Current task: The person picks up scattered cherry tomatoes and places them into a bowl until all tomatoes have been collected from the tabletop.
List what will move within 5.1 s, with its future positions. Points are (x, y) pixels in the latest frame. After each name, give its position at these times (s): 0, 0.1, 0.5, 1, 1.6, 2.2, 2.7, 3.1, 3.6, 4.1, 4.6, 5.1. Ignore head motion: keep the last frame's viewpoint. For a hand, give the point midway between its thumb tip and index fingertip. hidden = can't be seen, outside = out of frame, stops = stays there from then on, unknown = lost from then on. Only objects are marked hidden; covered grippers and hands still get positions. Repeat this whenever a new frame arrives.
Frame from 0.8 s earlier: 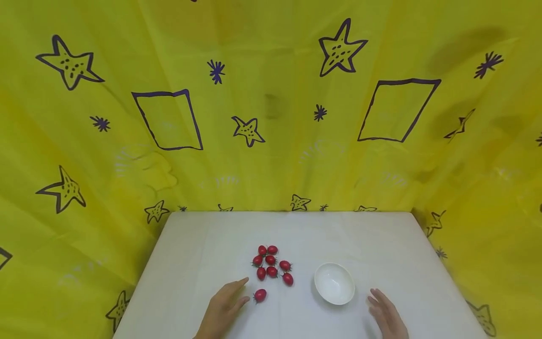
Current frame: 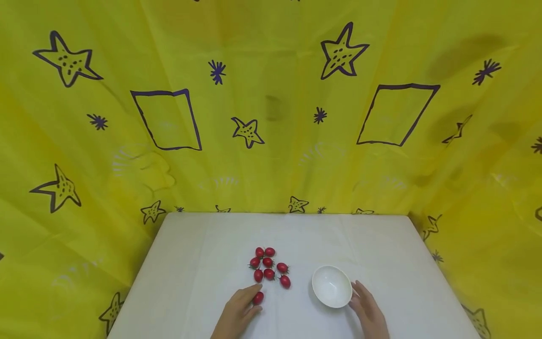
red cherry tomato: (258, 298) (259, 298) (261, 299) (268, 297) (292, 284) (316, 281) (329, 291) (333, 296) (333, 294) (331, 290) stops
left hand: (266, 298) (267, 298) (268, 299) (276, 300) (299, 288) (325, 285) (337, 294) (339, 301) (339, 296) (340, 292) (336, 280) (314, 270)

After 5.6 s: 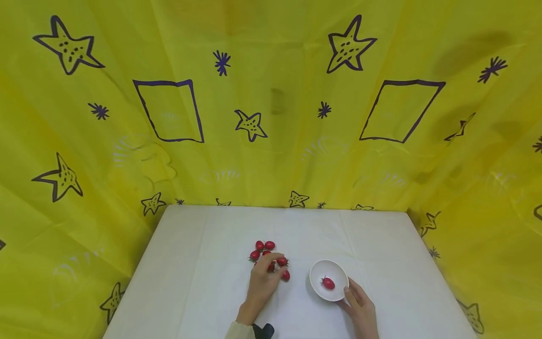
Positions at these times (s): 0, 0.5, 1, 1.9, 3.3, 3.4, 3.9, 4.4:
red cherry tomato: (258, 268) (258, 268) (258, 267) (256, 267) (282, 262) (289, 264) (305, 269) (316, 275)
left hand: (288, 264) (262, 264) (260, 267) (261, 268) (288, 264) (292, 265) (309, 270) (320, 275)

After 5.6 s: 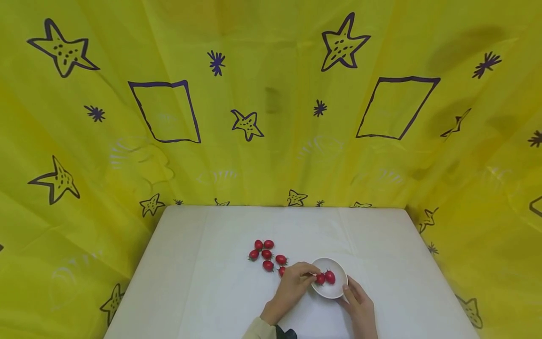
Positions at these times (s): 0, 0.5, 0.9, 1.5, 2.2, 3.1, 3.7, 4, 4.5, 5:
red cherry tomato: (282, 271) hidden hidden hidden (280, 281) (286, 276) (303, 270) (310, 270) (325, 274) (331, 284)
left hand: (322, 276) (313, 272) (304, 270) (295, 275) (288, 283) (294, 277) (311, 272) (318, 272) (333, 277) (339, 286)

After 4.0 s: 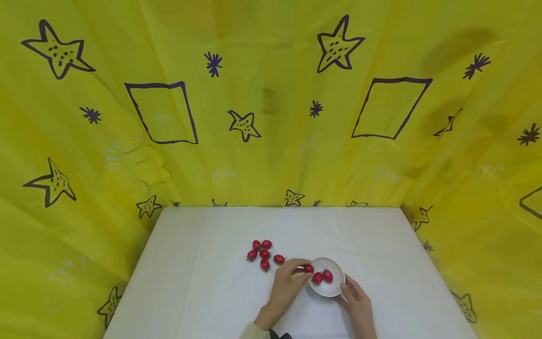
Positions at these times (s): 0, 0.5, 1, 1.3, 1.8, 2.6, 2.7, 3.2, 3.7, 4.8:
red cherry tomato: (308, 268) (323, 273) (329, 283) stops
left hand: (316, 270) (330, 275) (337, 284) (335, 288) (333, 288) (330, 278) (327, 276) (306, 268) (280, 262) (255, 253)

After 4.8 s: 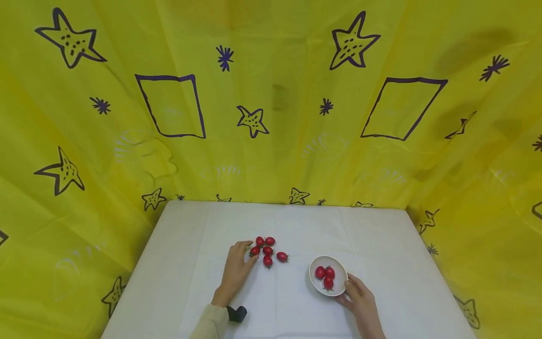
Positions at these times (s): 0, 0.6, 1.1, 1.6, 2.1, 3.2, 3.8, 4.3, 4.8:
red cherry tomato: (255, 250) (254, 250) (254, 249) (264, 248) (280, 251) (310, 267) (320, 272) (327, 271) (329, 268)
left hand: (259, 250) (260, 251) (261, 251) (269, 249) (287, 253) (316, 269) (325, 273) (329, 271) (332, 268)

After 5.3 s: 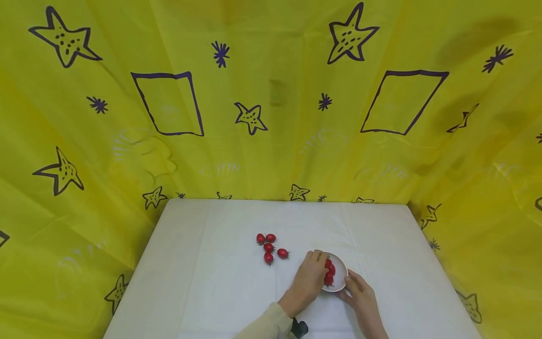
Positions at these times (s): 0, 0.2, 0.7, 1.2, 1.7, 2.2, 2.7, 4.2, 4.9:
red cherry tomato: (282, 253) (282, 253) (282, 253) hidden hidden hidden (285, 250) (319, 265) (326, 272)
left hand: (332, 264) (330, 262) (319, 259) (302, 253) (289, 252) (287, 255) (293, 252) (326, 265) (334, 278)

